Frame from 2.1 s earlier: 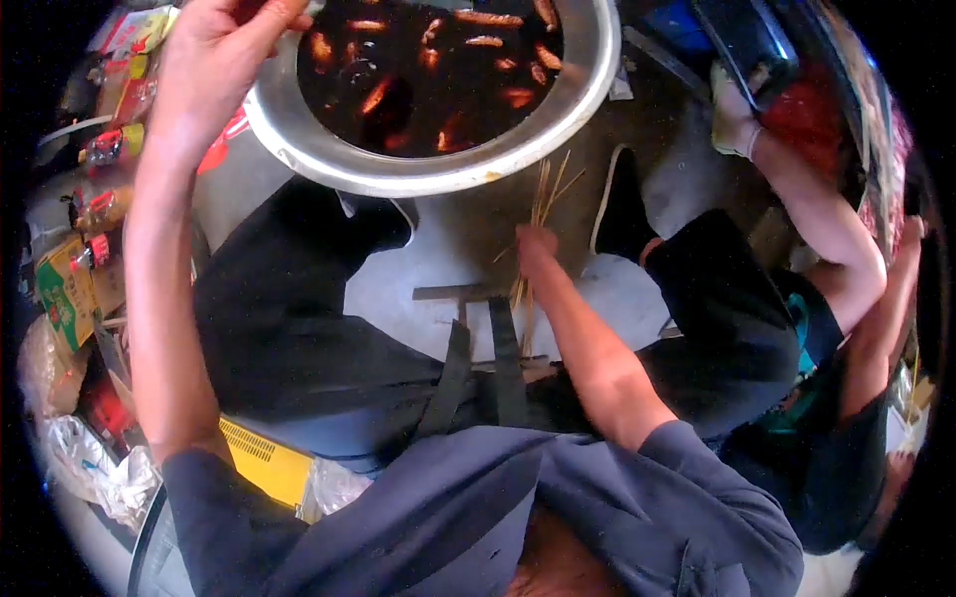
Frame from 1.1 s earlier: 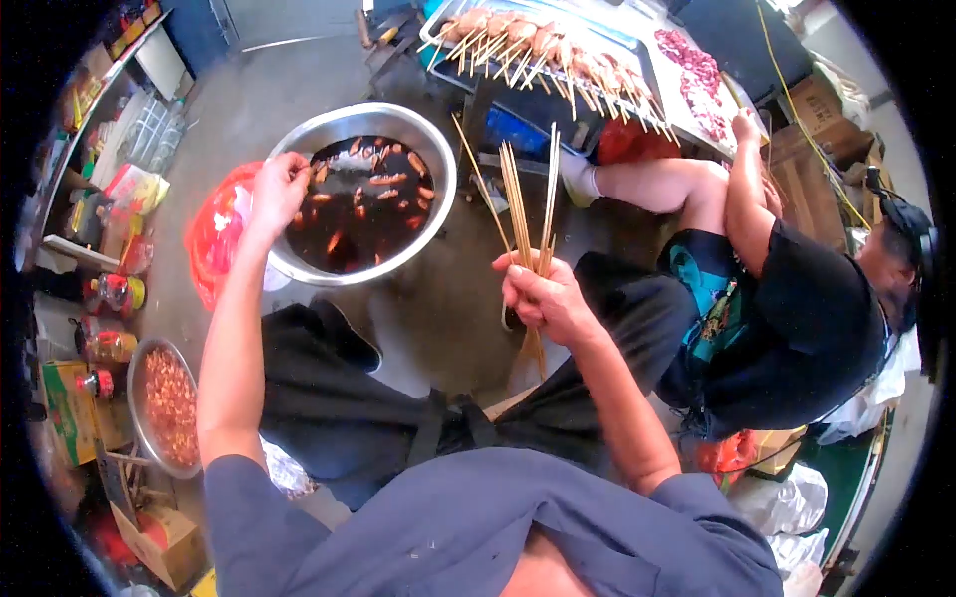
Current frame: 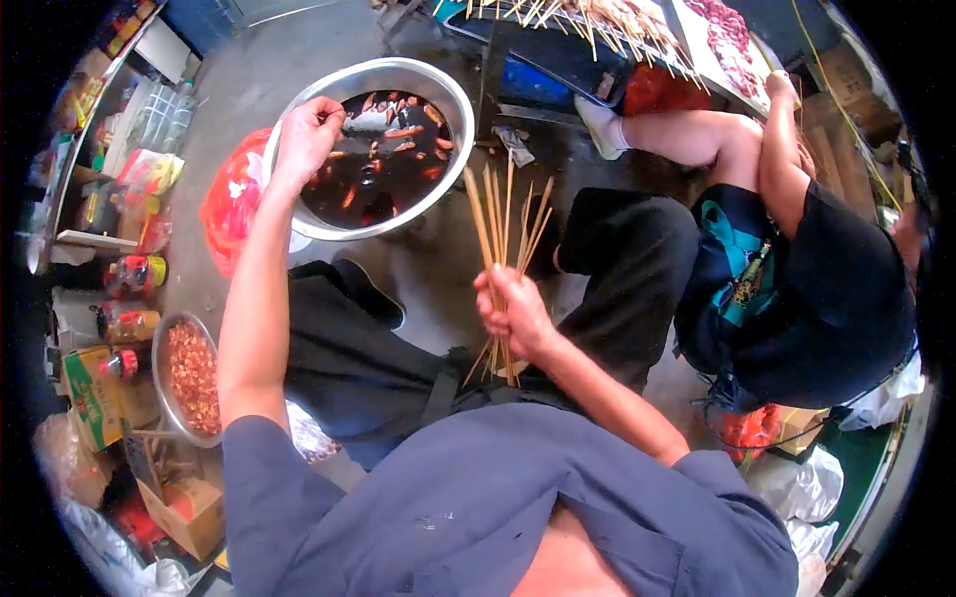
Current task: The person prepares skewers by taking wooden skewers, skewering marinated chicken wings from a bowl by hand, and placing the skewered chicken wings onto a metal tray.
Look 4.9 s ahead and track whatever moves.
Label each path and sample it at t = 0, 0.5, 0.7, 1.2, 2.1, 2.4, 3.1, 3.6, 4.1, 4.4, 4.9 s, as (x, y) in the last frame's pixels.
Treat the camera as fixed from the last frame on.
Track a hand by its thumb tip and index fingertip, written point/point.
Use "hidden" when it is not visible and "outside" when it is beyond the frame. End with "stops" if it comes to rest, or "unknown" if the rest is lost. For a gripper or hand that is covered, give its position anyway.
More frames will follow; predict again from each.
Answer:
bundle of wooden skewers: (500, 269) (473, 241) (456, 236) (435, 235) (470, 239) (467, 235) (488, 283) (481, 239) (436, 158) (427, 171) (426, 187)
marinated chicken wing: hidden hidden hidden hidden hidden hidden hidden hidden (276, 134) (271, 80) (301, 122)
left hand: (338, 114)/(340, 115) (412, 122)/(421, 122) (415, 133)/(421, 134) (409, 144)/(408, 142) (204, 92)/(200, 86) (418, 178)/(427, 166) (296, 133)/(292, 121) (312, 177)/(317, 166) (334, 169)/(335, 171) (330, 146)/(337, 143) (337, 164)/(337, 168)
right hand: (498, 263)/(482, 282) (463, 247)/(451, 270) (447, 244)/(438, 265) (423, 246)/(421, 268) (461, 245)/(453, 265) (463, 195)/(439, 220) (479, 306)/(476, 321) (478, 271)/(464, 273) (445, 196)/(438, 198) (430, 204)/(425, 201) (426, 220)/(429, 217)

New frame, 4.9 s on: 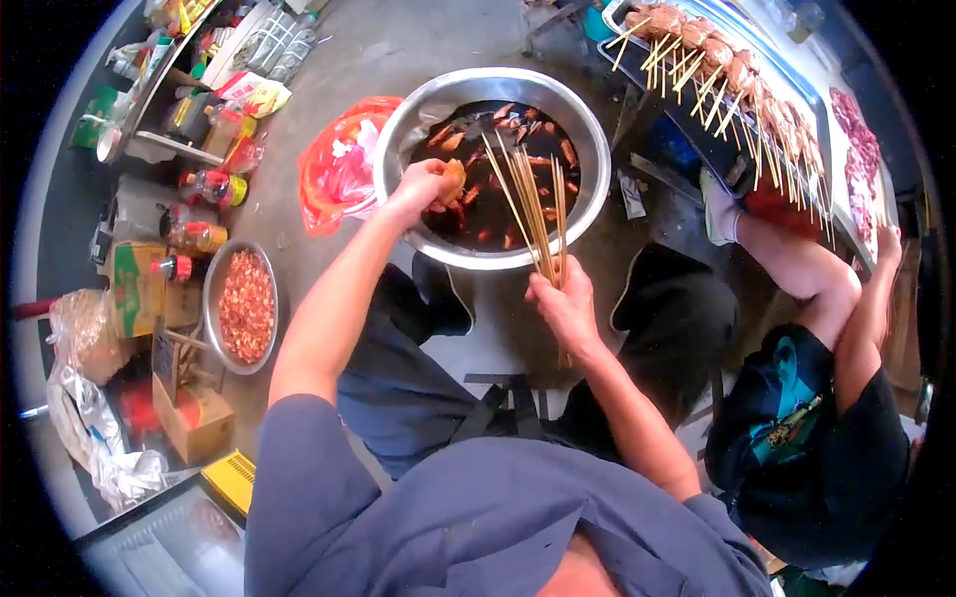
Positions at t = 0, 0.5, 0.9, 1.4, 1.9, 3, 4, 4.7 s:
bundle of wooden skewers: (545, 242) (553, 235) (563, 237) (553, 237) (547, 244) (540, 244) (550, 256) (577, 237)
marinated chicken wing: (450, 182) (485, 183) (485, 183) (485, 183) (485, 183) (485, 183) hidden (495, 197)
marinated chicken wing: hidden hidden (470, 167) (469, 150) (458, 165) (448, 129) (488, 171) (546, 188)
left hand: (458, 175)/(456, 176) (456, 143)/(449, 135) (467, 177)/(463, 163) (470, 141)/(478, 132) (456, 139)/(470, 140) (451, 118)/(460, 118) (492, 162)/(499, 165) (502, 187)/(499, 185)
right hand: (535, 277)/(538, 272) (541, 265)/(540, 268) (546, 264)/(545, 266) (540, 268)/(537, 267) (534, 273)/(531, 272) (529, 277)/(529, 278) (532, 287)/(533, 288) (552, 254)/(553, 254)

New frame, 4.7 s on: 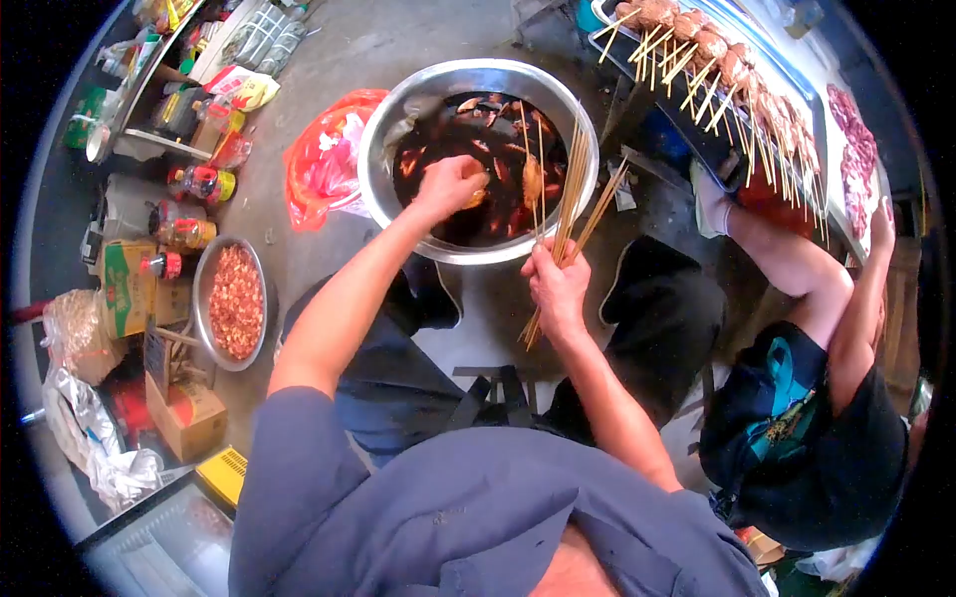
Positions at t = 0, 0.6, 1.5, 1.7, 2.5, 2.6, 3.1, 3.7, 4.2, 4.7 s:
bundle of wooden skewers: (563, 231) (550, 239) (542, 244) (541, 245) (532, 248) (533, 248) (540, 245) (548, 247) (553, 247) (559, 246)
marinated chicken wing: (474, 194) (480, 168) (453, 160) hidden hidden hidden hidden hidden hidden hidden
marinated chicken wing: (532, 182) (514, 203) (503, 208) (503, 208) (492, 212) (491, 213) (502, 208) (511, 210) (519, 206) (525, 203)
marinated chicken wing: hidden hidden hidden hidden (456, 146) (454, 146) hidden hidden (495, 195) hidden
left hand: (487, 181)/(485, 178) (477, 172)/(485, 163) (449, 163)/(450, 146) (438, 197)/(440, 182) (456, 143)/(463, 132) (453, 142)/(459, 128) (468, 165)/(457, 155) (491, 193)/(485, 179) (493, 202)/(488, 198) (517, 222)/(519, 211)
right hand: (537, 249)/(538, 249) (528, 261)/(530, 262) (521, 268)/(521, 270) (520, 269)/(522, 272) (515, 272)/(516, 273) (513, 274)/(514, 275) (520, 270)/(520, 272) (526, 270)/(526, 271) (529, 269)/(531, 270) (534, 267)/(535, 267)

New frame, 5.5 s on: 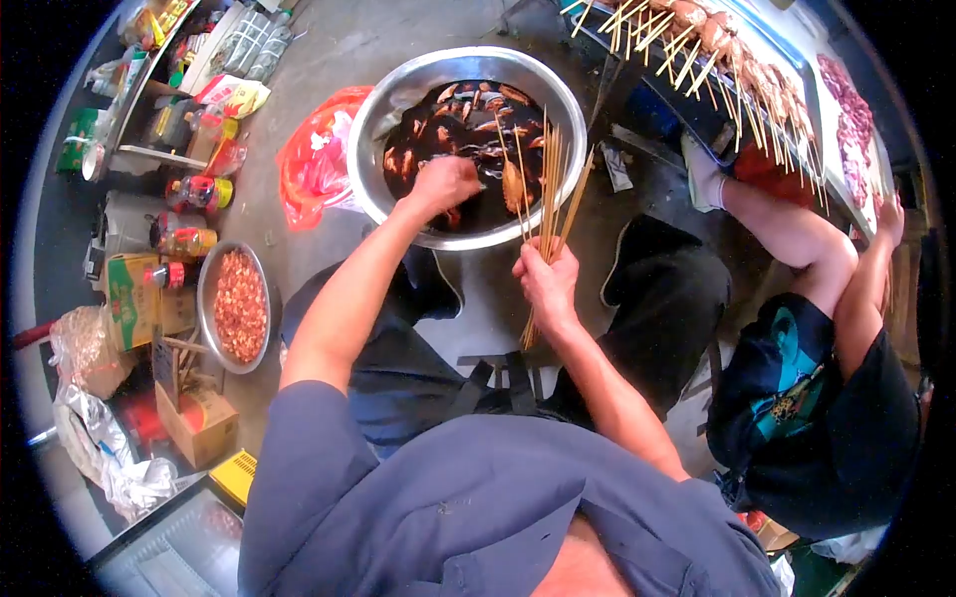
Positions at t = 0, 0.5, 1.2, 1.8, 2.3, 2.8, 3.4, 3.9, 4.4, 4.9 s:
marinated chicken wing: (514, 187) (515, 183) (516, 182) (527, 182) (493, 192) (487, 193) (493, 196) (501, 198) (498, 199) (490, 187)
marinated chicken wing: hidden (493, 212) (496, 185) (490, 178) (464, 131) (442, 116) (458, 129) (487, 155) (488, 156) (480, 137)
left hand: (477, 187)/(468, 177) (489, 206)/(493, 209) (479, 168)/(481, 165) (495, 169)/(496, 159) (461, 127)/(466, 115) (439, 107)/(446, 100) (457, 121)/(462, 116) (484, 151)/(485, 144) (489, 155)/(487, 146) (493, 159)/(486, 139)

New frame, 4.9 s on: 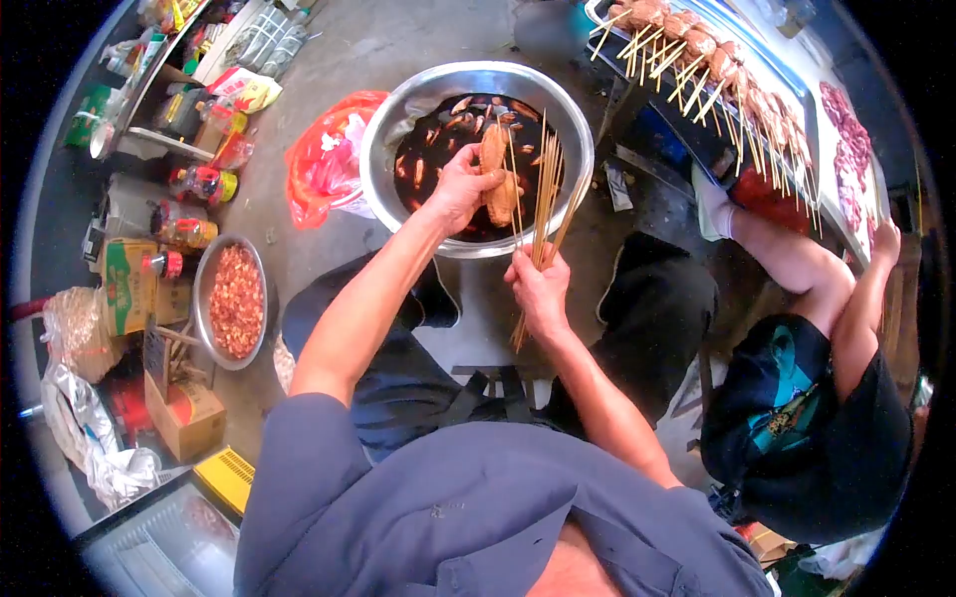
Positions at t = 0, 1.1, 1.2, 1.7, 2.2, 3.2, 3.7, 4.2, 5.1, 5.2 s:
bundle of wooden skewers: (542, 233) (542, 243) (540, 243) (535, 247) (533, 249) (543, 248) (533, 248) (542, 244) (530, 251) (535, 250)
marinated chicken wing: (500, 199) (452, 154) (452, 150) (454, 145) (467, 151) (483, 172) (470, 169) (502, 202) (483, 204) (486, 204)
marinated chicken wing: (493, 149) (417, 116) (415, 114) (419, 109) (440, 107) (457, 125) (444, 130) (483, 155) (475, 151) (471, 155)
left hand: (505, 171)/(499, 152) (453, 139)/(460, 136) (450, 136)/(458, 133) (451, 126)/(461, 126) (471, 137)/(477, 139) (487, 160)/(496, 162) (468, 148)/(479, 154) (500, 184)/(509, 190) (453, 142)/(481, 152) (455, 145)/(480, 146)
right hand: (519, 252)/(519, 252) (527, 272)/(525, 272) (525, 273)/(525, 274) (523, 276)/(523, 275) (519, 278)/(519, 277) (521, 274)/(520, 273) (515, 274)/(515, 272) (518, 269)/(518, 268) (513, 278)/(512, 275) (516, 278)/(515, 276)

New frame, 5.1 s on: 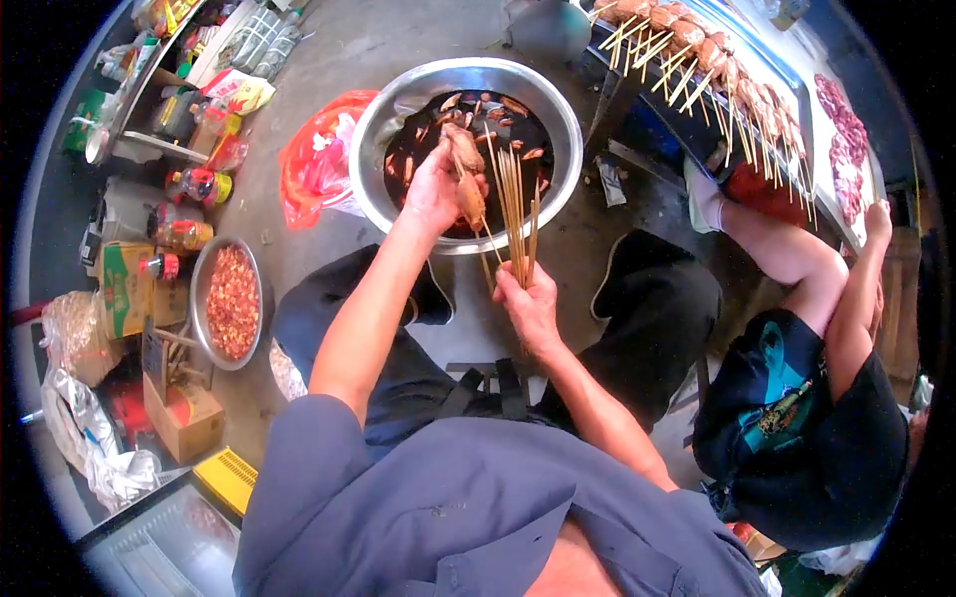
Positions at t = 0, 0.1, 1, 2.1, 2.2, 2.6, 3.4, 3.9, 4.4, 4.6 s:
marinated chicken wing: (471, 200) (474, 201) (470, 200) (464, 210) (464, 210) (472, 211) (463, 210) (480, 220) (495, 227) (481, 219)
marinated chicken wing: (462, 148) (458, 152) (442, 144) (437, 154) (438, 154) (452, 160) (438, 161) (467, 170) (484, 175) (467, 166)
left hand: (440, 139)/(468, 149) (442, 142)/(467, 143) (442, 135)/(458, 137) (437, 143)/(448, 145) (435, 144)/(447, 146) (453, 151)/(462, 154) (433, 153)/(441, 155) (471, 169)/(474, 169) (488, 174)/(491, 173) (475, 164)/(478, 163)

